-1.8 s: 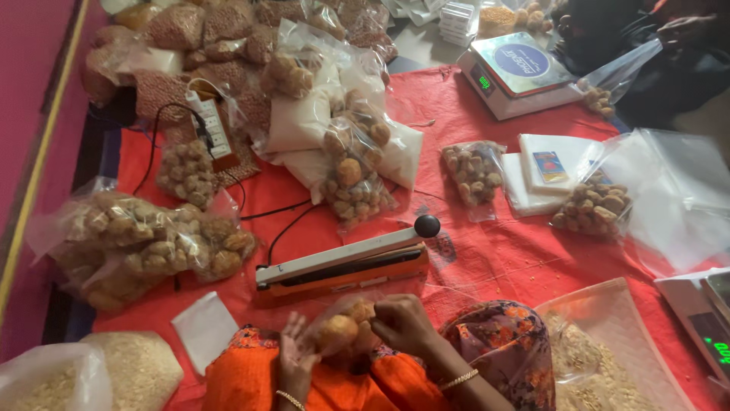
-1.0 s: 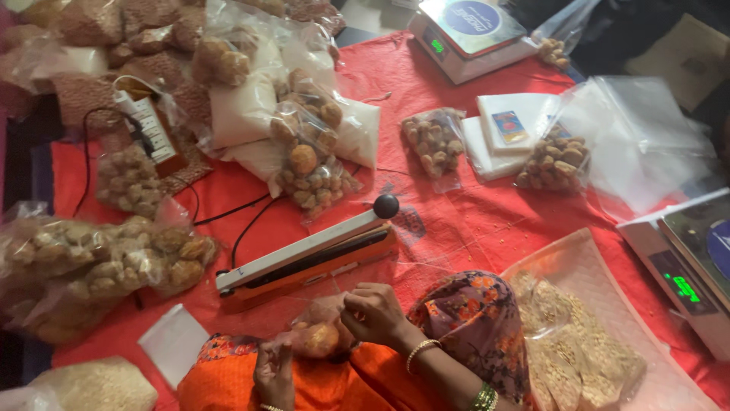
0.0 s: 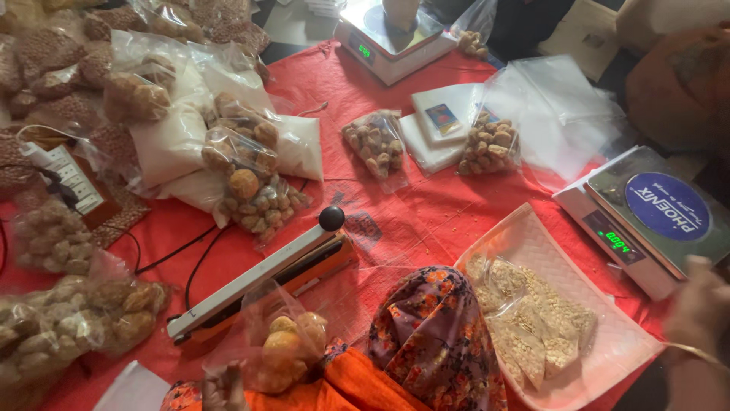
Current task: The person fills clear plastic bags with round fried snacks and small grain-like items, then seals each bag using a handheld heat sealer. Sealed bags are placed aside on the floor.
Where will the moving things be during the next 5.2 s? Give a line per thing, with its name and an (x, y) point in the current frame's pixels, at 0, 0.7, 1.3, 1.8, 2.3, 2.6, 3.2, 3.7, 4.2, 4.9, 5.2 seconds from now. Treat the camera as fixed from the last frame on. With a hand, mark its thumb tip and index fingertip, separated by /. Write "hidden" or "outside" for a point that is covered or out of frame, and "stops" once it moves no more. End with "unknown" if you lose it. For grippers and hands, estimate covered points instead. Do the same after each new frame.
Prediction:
clear bag of large round snacks: (285, 345) (293, 343) (288, 354) (299, 342) (301, 332) (305, 334) (306, 324) (302, 319) (307, 323) stops
left hand: (236, 357)/(233, 356) (247, 366)/(245, 359) (246, 367)/(242, 362) (251, 375)/(252, 369) (247, 355)/(245, 359) (252, 349)/(246, 351) (248, 316)/(253, 322) (246, 299)/(249, 304) (248, 303)/(255, 309) (250, 303)/(255, 315) (255, 304)/(256, 314)

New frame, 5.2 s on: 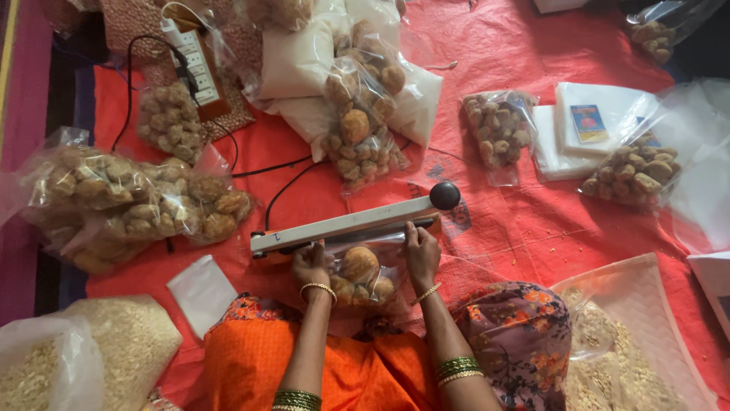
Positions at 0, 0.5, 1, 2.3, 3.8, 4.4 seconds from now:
left hand: (318, 238)/(316, 247) (320, 235)/(317, 245) (321, 244)/(318, 243) (338, 271)/(316, 262) (331, 266)/(314, 256) (370, 276)/(333, 251)
right hand: (410, 222)/(404, 240) (425, 214)/(429, 227) (427, 196)/(432, 195) (446, 158)/(437, 174) (434, 192)/(436, 185) (434, 182)/(444, 159)

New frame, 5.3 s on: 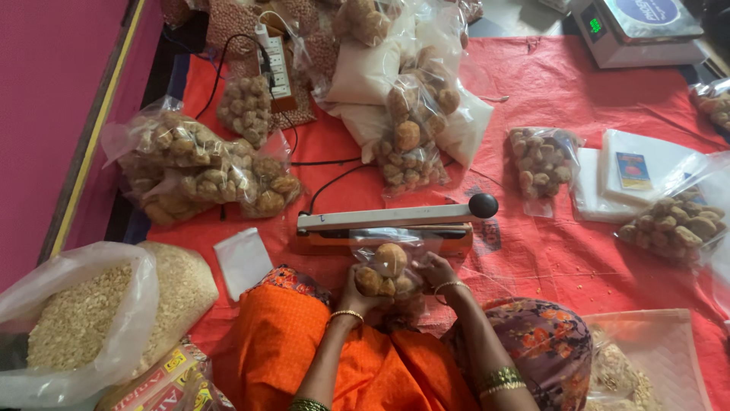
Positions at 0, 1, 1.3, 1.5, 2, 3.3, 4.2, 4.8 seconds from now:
clear bag of large round snacks: (387, 269) (389, 279) (392, 286) (397, 286) (399, 298) (388, 295) (600, 270) (539, 115)
left hand: (397, 301)/(370, 261) (398, 310)/(372, 269) (400, 312)/(387, 284) (400, 307)/(401, 283) (394, 319)/(394, 278) (386, 298)/(380, 277) (390, 295)/(392, 295) (390, 324)/(398, 320)
right hand: (409, 258)/(413, 266) (410, 266)/(421, 271) (411, 268)/(413, 262) (408, 265)/(424, 244) (408, 316)/(406, 289) (400, 297)/(421, 272) (549, 266)/(543, 274) (561, 99)/(571, 115)

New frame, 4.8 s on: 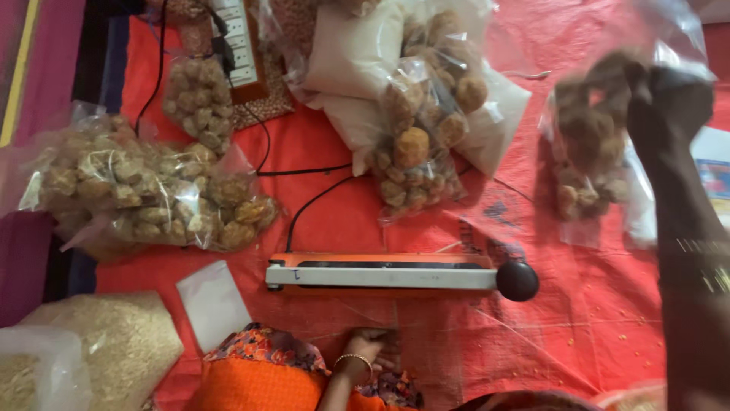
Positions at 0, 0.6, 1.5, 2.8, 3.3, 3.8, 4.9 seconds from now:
clear bag of large round snacks: (602, 112) (559, 46) stops
clear bag of small round snacks: (590, 192) (590, 192) (609, 180) (371, 383) (373, 382) (376, 364) (394, 333)
left hand: (391, 336)/(400, 330) (387, 336)/(395, 330) (382, 327)/(387, 328) (330, 315)/(328, 306) (339, 320)/(338, 315) (337, 308)/(336, 307) (353, 255)/(350, 258)
right hand: (630, 76)/(640, 97) (526, 203)/(544, 184) (622, 202)/(603, 211) (443, 363)/(456, 364) (434, 365)/(450, 332) (435, 323)/(431, 320) (453, 257)/(455, 260)

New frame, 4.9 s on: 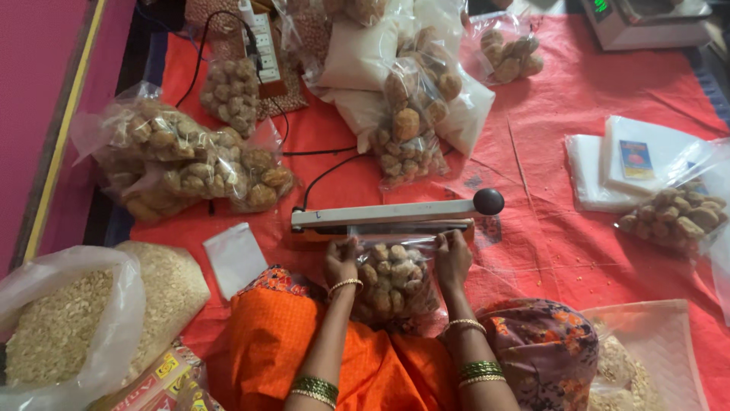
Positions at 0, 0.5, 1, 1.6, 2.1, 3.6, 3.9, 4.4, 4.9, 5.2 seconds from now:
left hand: (355, 231)/(352, 236) (353, 227)/(346, 236) (359, 223)/(353, 227) (358, 218)/(353, 227) (355, 232)/(342, 228) (398, 255)/(391, 245) (393, 251)/(385, 235) (371, 247)/(356, 226) (360, 258)/(351, 251) (365, 260)/(342, 247)
right hand: (440, 229)/(442, 233) (435, 230)/(436, 233) (444, 231)/(447, 240) (460, 218)/(467, 228) (458, 199)/(461, 193) (473, 200)/(478, 206) (404, 222)/(409, 204) (441, 229)/(455, 212) (475, 205)/(478, 199) (475, 204)/(480, 195)

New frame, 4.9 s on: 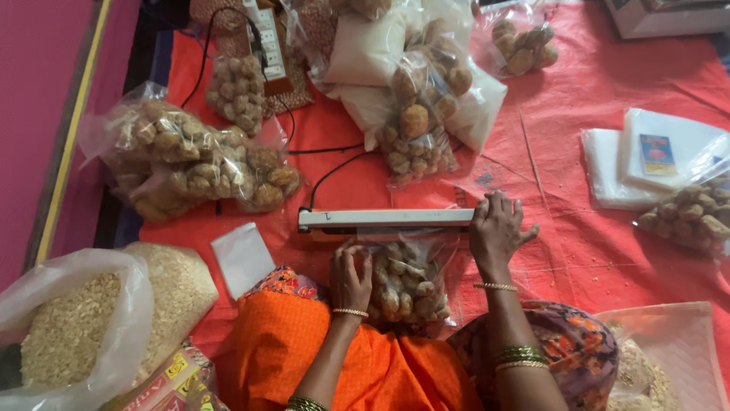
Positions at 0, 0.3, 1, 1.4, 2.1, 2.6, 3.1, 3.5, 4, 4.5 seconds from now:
clear bag of small round snacks: (407, 283) (407, 283) (404, 279) (396, 283) (418, 58) (414, 44) stops
left hand: (368, 257)/(359, 249) (373, 258)/(349, 246) (397, 270)/(375, 248) (391, 288)/(385, 257) (408, 285)/(404, 271) (403, 283)/(404, 273) (369, 298)/(371, 287) (355, 301)/(356, 298) (359, 300)/(362, 296) (381, 275)/(384, 267)
right hand: (485, 202)/(488, 196) (486, 201)/(490, 191) (440, 241)/(437, 249) (433, 247)/(432, 255) outside (424, 119)/(427, 99) (627, 200)/(658, 190) outside (712, 179)/(725, 186) unknown

